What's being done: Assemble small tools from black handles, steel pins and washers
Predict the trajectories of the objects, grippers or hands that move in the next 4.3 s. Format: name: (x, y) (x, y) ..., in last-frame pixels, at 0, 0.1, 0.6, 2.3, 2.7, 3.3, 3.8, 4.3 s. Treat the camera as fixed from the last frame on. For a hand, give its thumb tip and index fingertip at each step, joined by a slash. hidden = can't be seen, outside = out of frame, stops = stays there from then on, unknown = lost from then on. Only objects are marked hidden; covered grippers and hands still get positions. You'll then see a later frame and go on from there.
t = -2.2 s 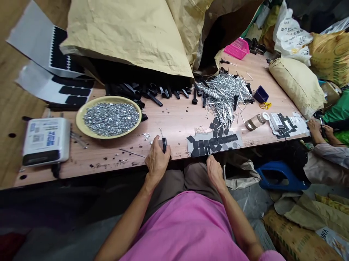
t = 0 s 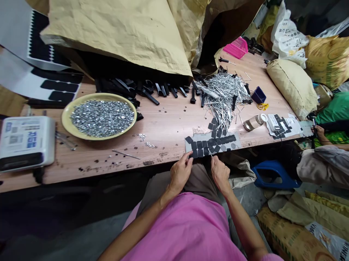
bunch of black handles: hidden hidden hidden hidden (150, 89) (168, 103) (185, 128) (163, 116)
left hand: (190, 159)/(192, 152) (190, 159)/(192, 152) (187, 156)/(190, 150) (168, 126)/(167, 118) (155, 99)/(157, 89) (169, 99)/(166, 96) (178, 124)/(182, 115) (174, 108)/(175, 111)
right hand: (214, 158)/(213, 161) (215, 158)/(214, 161) (207, 161)/(206, 163) (238, 140)/(235, 145) (165, 85)/(166, 91) (187, 101)/(190, 104) (180, 112)/(184, 116) (182, 96)/(184, 98)

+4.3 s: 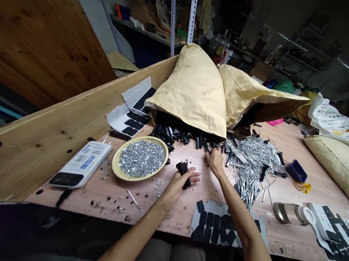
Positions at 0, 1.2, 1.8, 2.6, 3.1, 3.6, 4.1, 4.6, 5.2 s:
bunch of black handles: (183, 173) (203, 193) (199, 192) (205, 190) (204, 191) (197, 178) (212, 197) (213, 197) (208, 180)
steel pin: hidden hidden hidden (232, 182) (206, 199) (187, 212) (228, 192) hidden hidden
left hand: (196, 168)/(196, 170) (207, 198)/(209, 184) (213, 203)/(210, 195) (212, 198)/(209, 195) (213, 199)/(209, 188) (204, 178)/(203, 175) (212, 201)/(210, 202) (214, 199)/(212, 200) (215, 187)/(211, 185)
right hand: (208, 153)/(208, 155) (211, 183)/(212, 187) (238, 182)/(233, 178) (229, 184)/(233, 176) (226, 187)/(227, 176) (195, 216)/(191, 219) (232, 190)/(235, 183) (228, 189)/(225, 183) (243, 172)/(248, 162)

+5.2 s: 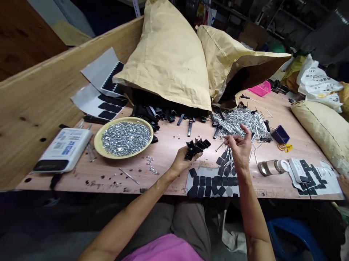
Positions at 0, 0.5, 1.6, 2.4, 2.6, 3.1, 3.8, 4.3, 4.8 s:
bunch of black handles: (196, 148) (203, 152) (199, 147) (202, 154) (202, 156) (203, 156) (197, 146) (195, 146) (192, 143)
steel pin: (221, 146) (213, 145) hidden hidden hidden hidden hidden hidden hidden
steel pin: hidden hidden (229, 143) (227, 147) (218, 141) (212, 145) hidden hidden hidden
right hand: (228, 135)/(232, 127) (214, 144)/(215, 141) (228, 147)/(226, 138) (228, 144)/(232, 131) (220, 143)/(224, 134) (213, 144)/(212, 143) (226, 146)/(225, 148) (229, 143)/(227, 139) (216, 152)/(213, 152)

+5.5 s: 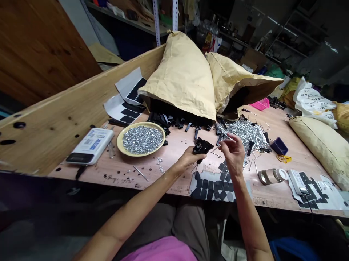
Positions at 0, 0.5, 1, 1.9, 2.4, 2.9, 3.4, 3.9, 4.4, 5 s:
bunch of black handles: (202, 147) (204, 147) (211, 145) (205, 140) (194, 143) stops
black handle with steel pin: hidden hidden hidden (182, 139) (161, 164) (139, 155) (165, 178) (165, 189) (167, 184) (166, 181)
left hand: (208, 155)/(207, 152) (211, 154)/(209, 152) (210, 144)/(203, 139) (189, 133)/(191, 139) (166, 165)/(167, 165) (139, 148)/(151, 150) (168, 164)/(174, 159) (182, 162)/(183, 165) (183, 162)/(183, 168) (184, 167)/(188, 170)
right hand: (221, 143)/(223, 134) (213, 145)/(214, 140) (205, 147)/(202, 144) (201, 146)/(203, 140) (176, 155)/(172, 153) (171, 159)/(166, 159) (186, 155)/(182, 153) (183, 156)/(188, 154) (184, 159)/(188, 157) (186, 164)/(181, 164)

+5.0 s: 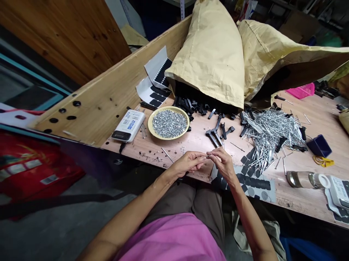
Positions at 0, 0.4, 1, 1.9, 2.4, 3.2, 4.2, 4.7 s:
black handle with steel pin: (191, 169) (193, 168) (193, 169) (197, 170) (197, 170) (202, 169) (205, 167) (206, 167)
small metal washer: (208, 154) (208, 157) (209, 158) (213, 160) (213, 159) (214, 158) (217, 154) (218, 156)
left hand: (209, 158)/(211, 161) (210, 160)/(208, 166) (210, 162)/(210, 166) (213, 162)/(212, 166) (214, 162)/(213, 168) (218, 163)/(213, 168) (219, 159)/(219, 162) (221, 161)/(220, 164)
right hand: (210, 155)/(205, 154) (210, 158)/(205, 157) (210, 158)/(206, 158) (213, 159)/(212, 160) (214, 159)/(211, 159) (216, 159)/(212, 161) (218, 157)/(215, 155) (219, 157)/(216, 156)

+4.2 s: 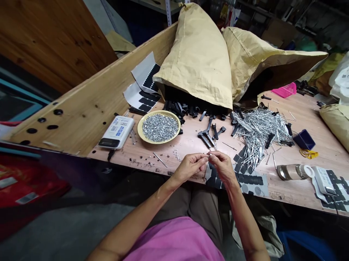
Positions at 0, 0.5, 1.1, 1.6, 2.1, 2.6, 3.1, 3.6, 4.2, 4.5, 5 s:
black handle with steel pin: (197, 167) (199, 167) (201, 167) (200, 166) (200, 165) (201, 164) (201, 167) (210, 167) (233, 189) (211, 190) (214, 195)
left hand: (210, 158)/(211, 161) (212, 159)/(212, 163) (213, 159)/(214, 162) (214, 159)/(213, 162) (211, 158)/(211, 162) (210, 156)/(211, 160) (211, 152)/(211, 152) (209, 155)/(210, 155) (198, 169)/(194, 155) (193, 167)/(188, 153) (192, 165)/(186, 151)
right hand: (209, 156)/(207, 155) (211, 156)/(209, 156) (211, 157)/(212, 158) (212, 156)/(211, 155) (211, 155)/(210, 155) (212, 153)/(210, 153) (214, 153)/(213, 151) (208, 170)/(206, 164) (233, 190)/(230, 192) (220, 194)/(217, 199) (216, 196)/(214, 200)

